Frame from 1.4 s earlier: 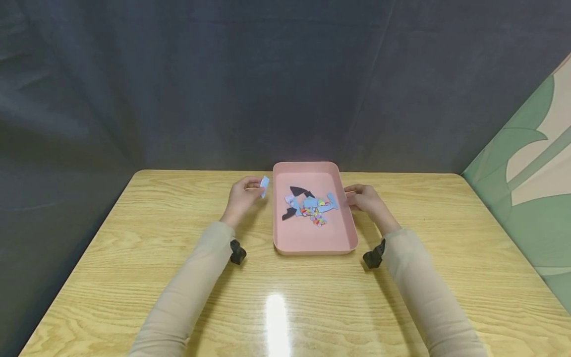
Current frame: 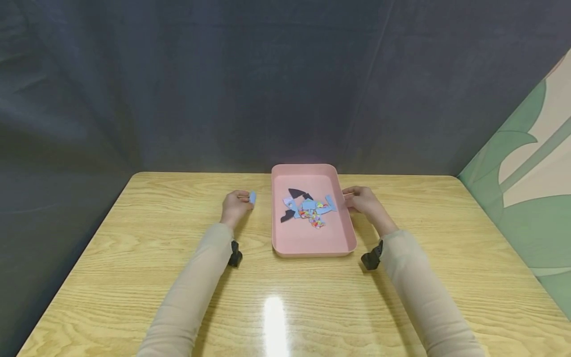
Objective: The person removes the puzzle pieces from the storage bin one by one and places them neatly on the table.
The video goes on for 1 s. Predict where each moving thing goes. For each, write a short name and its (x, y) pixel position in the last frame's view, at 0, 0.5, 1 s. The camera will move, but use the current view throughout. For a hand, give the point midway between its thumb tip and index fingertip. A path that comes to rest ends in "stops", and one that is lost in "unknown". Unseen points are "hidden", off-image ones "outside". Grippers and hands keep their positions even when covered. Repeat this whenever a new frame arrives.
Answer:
left hand: (257, 199) (262, 193) (298, 192)

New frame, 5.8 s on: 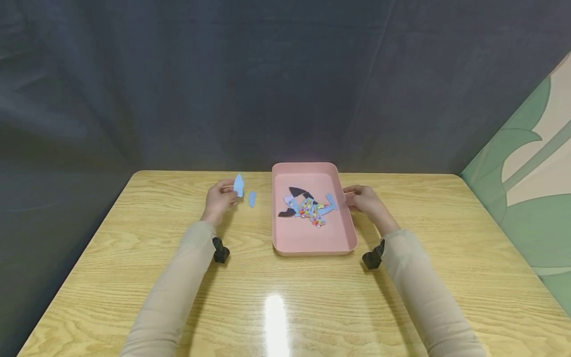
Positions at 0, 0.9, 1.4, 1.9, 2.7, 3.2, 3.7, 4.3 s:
wide blue puzzle piece: (238, 185) (234, 194) stops
left hand: (242, 187) (238, 196) (236, 197) (247, 189) (307, 199) (314, 210) stops

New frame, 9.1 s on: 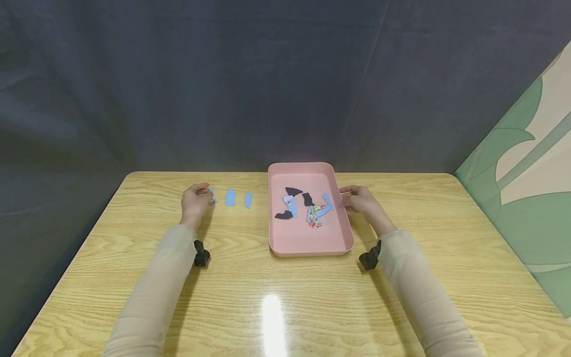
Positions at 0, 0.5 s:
left hand: (216, 189) (264, 186)

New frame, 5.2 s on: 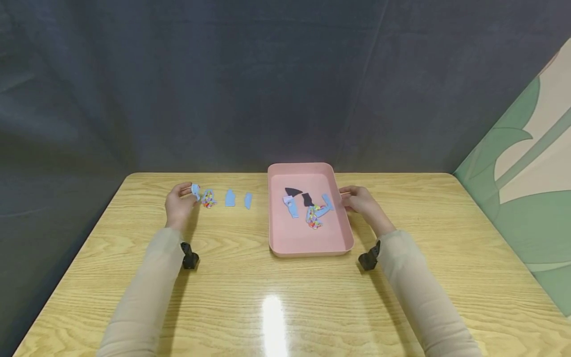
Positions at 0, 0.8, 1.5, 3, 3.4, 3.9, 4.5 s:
left hand: (200, 190) (197, 196) (217, 187) (299, 197) (299, 199) (300, 204) (298, 199)

